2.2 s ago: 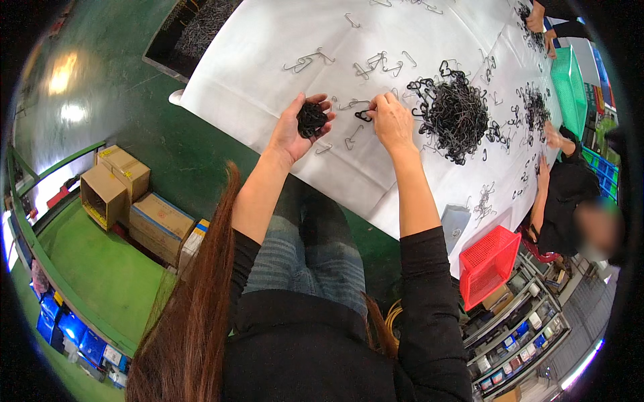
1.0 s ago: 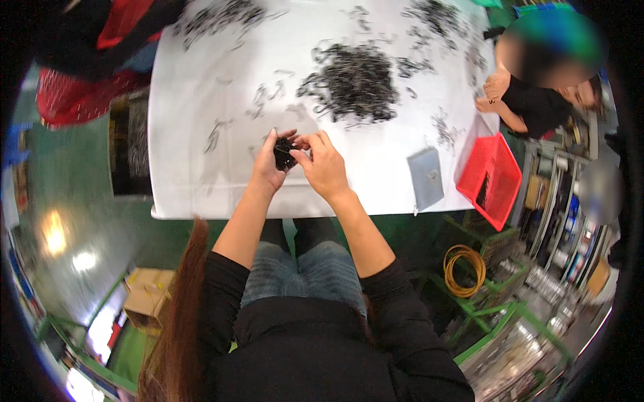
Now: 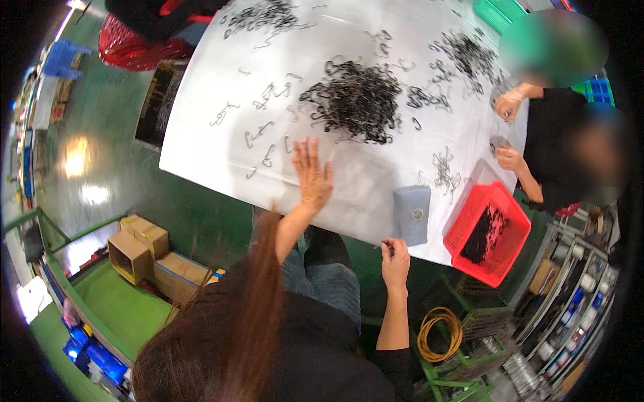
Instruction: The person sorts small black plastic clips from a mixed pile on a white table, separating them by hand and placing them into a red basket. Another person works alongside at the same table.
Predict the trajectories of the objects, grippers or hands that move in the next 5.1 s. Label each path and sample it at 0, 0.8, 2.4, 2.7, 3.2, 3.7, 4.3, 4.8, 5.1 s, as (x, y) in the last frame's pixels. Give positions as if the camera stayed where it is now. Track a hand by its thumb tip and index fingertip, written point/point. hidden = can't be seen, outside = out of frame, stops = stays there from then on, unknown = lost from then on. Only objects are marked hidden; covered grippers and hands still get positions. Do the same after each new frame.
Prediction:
tangled pile of black clips and wire hooks: (357, 100) (357, 100) (329, 81) (308, 86) (296, 73) (311, 88) (374, 76) (362, 80) (346, 82)
bunch of silver wire hooks: (260, 111) (214, 120) hidden hidden hidden hidden hidden hidden hidden
left hand: (332, 163)/(317, 138) (268, 141)/(264, 118) (197, 167)/(194, 151) (254, 132)/(255, 116) (272, 94)/(280, 93) (281, 88)/(285, 87) (303, 103)/(306, 91) (279, 90)/(280, 90) (296, 99)/(298, 91)
right hand: (385, 245)/(386, 243) (292, 151)/(295, 143) (329, 98)/(343, 76) (306, 97)/(315, 73) (303, 87)/(303, 59) (326, 93)/(338, 71) (383, 72)/(396, 66) (369, 83)/(383, 73) (350, 80)/(362, 67)

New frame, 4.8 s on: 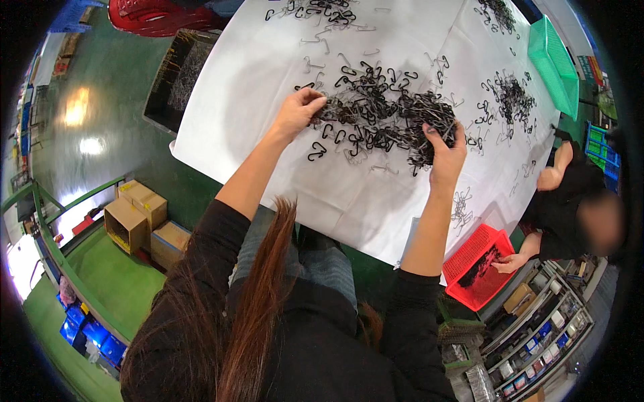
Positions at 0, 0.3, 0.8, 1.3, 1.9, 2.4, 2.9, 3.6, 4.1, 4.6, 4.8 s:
tangled pile of black clips and wire hooks: (421, 121) (405, 120) (441, 127) (463, 121) (409, 114) stops
left hand: (324, 100)/(324, 98) (340, 113)/(343, 102) (328, 101)/(334, 90) (304, 112)/(306, 99) (272, 137)/(285, 118) (276, 122)/(286, 107) (273, 133)/(284, 122) (305, 92)/(304, 82) (306, 92)/(301, 85) (275, 94)/(281, 91) (291, 109)/(288, 106)
right hand: (426, 126)/(441, 116) (413, 126)/(427, 111) (439, 128)/(454, 119) (462, 124)/(481, 115) (332, 126)/(349, 105) (324, 162)/(330, 142) (331, 164)/(336, 145) (320, 87)/(317, 77) (343, 109)/(345, 103) (321, 87)/(327, 84) (321, 95)/(324, 99)

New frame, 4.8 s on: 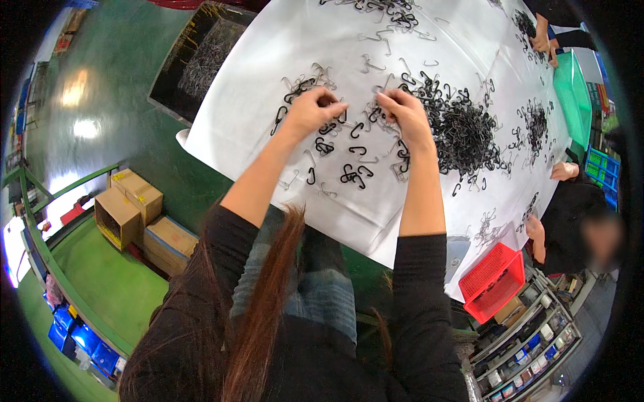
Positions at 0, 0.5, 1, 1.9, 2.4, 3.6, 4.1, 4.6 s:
handful of black plastic clips: hidden hidden hidden (294, 117) (285, 135) (301, 148) (269, 143) (272, 140)
left hand: (339, 110)/(335, 105) (324, 102)/(321, 107) (331, 102)/(323, 97) (305, 105)/(309, 102) (285, 116)/(298, 122) (293, 122)/(303, 139) (264, 116)/(275, 132) (264, 117)/(278, 126)
right hand: (378, 100)/(379, 105) (359, 131)/(366, 122) (369, 140)/(371, 139) (342, 112)/(348, 110) (348, 119)/(356, 119) (309, 111)/(311, 104) (328, 85)/(327, 75) (349, 100)/(353, 91)

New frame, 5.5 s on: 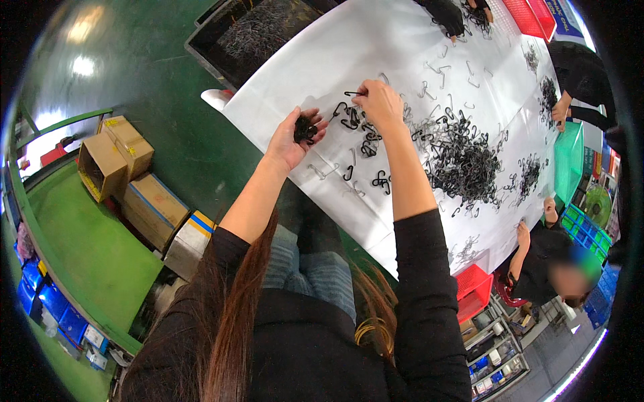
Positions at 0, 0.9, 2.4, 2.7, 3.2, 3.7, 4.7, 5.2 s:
handful of black plastic clips: (305, 129) (302, 127) (312, 131) (305, 134) (314, 130) (324, 132) (333, 143) (340, 131)
left hand: (297, 107)/(316, 111) (293, 106)/(312, 111) (303, 109)/(327, 113) (298, 112)/(319, 115) (306, 109)/(327, 114) (320, 109)/(339, 114) (327, 121)/(345, 127) (334, 111)/(352, 115)
right hand: (353, 102)/(358, 96) (367, 102)/(369, 97) (347, 120)/(352, 114) (345, 123)/(354, 116) (346, 130)/(351, 122) (376, 116)/(380, 112) (415, 136)/(419, 136) (380, 128)/(390, 127)

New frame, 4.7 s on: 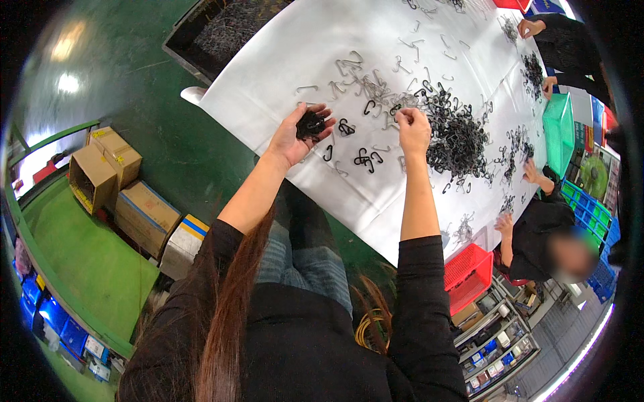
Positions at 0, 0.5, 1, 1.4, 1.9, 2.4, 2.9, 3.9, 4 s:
handful of black plastic clips: (310, 125) (317, 113) (307, 126) (311, 125) (323, 129) (336, 136) (321, 128) (377, 165) (387, 171)
left hand: (302, 104)/(321, 108) (308, 93)/(328, 96) (298, 103)/(317, 106) (303, 103)/(322, 107) (321, 104)/(337, 115) (341, 113)/(352, 125) (325, 105)/(337, 116) (382, 144)/(390, 152) (394, 153)/(400, 161)
right hand: (395, 113)/(399, 113) (358, 107)/(369, 106) (340, 133)/(350, 128) (335, 139)/(344, 137) (361, 150)/(368, 148) (359, 162)/(368, 158) (351, 154)/(359, 153) (377, 180)/(381, 182) (389, 190)/(392, 193)

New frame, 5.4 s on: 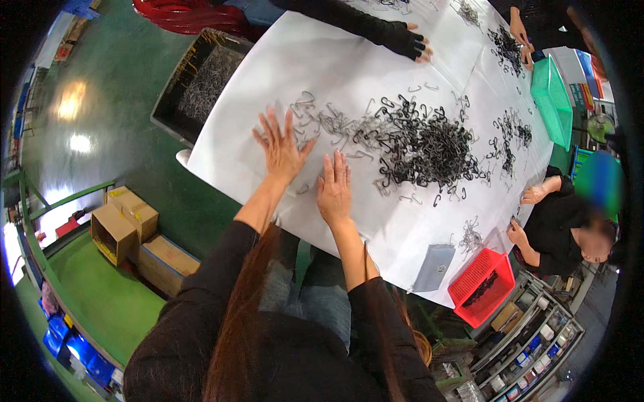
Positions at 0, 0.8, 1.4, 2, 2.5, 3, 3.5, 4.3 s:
tangled pile of black clips and wire hooks: (433, 149) (433, 149) (433, 149) (433, 149) (433, 149) (433, 149) (433, 149) (419, 141)
bunch of silver wire hooks: (322, 121) (311, 130) (307, 125) (264, 123) hidden hidden hidden hidden
single black plastic clip: hidden (320, 151) (327, 149) (405, 197) (390, 218) (421, 255) hidden hidden
left hand: (314, 143)/(290, 112) (296, 118)/(298, 96) (314, 182)/(295, 151) (305, 122)/(313, 102) (210, 81)/(206, 63) (203, 122)/(200, 102) (330, 138)/(346, 116) (372, 136)/(385, 119)
right hand: (327, 176)/(335, 154) (324, 163)/(337, 143) (330, 149)/(333, 146) (405, 196)/(402, 197) (396, 218)/(390, 216) (424, 259)/(420, 255) (469, 262)/(478, 256) (415, 173)/(421, 163)

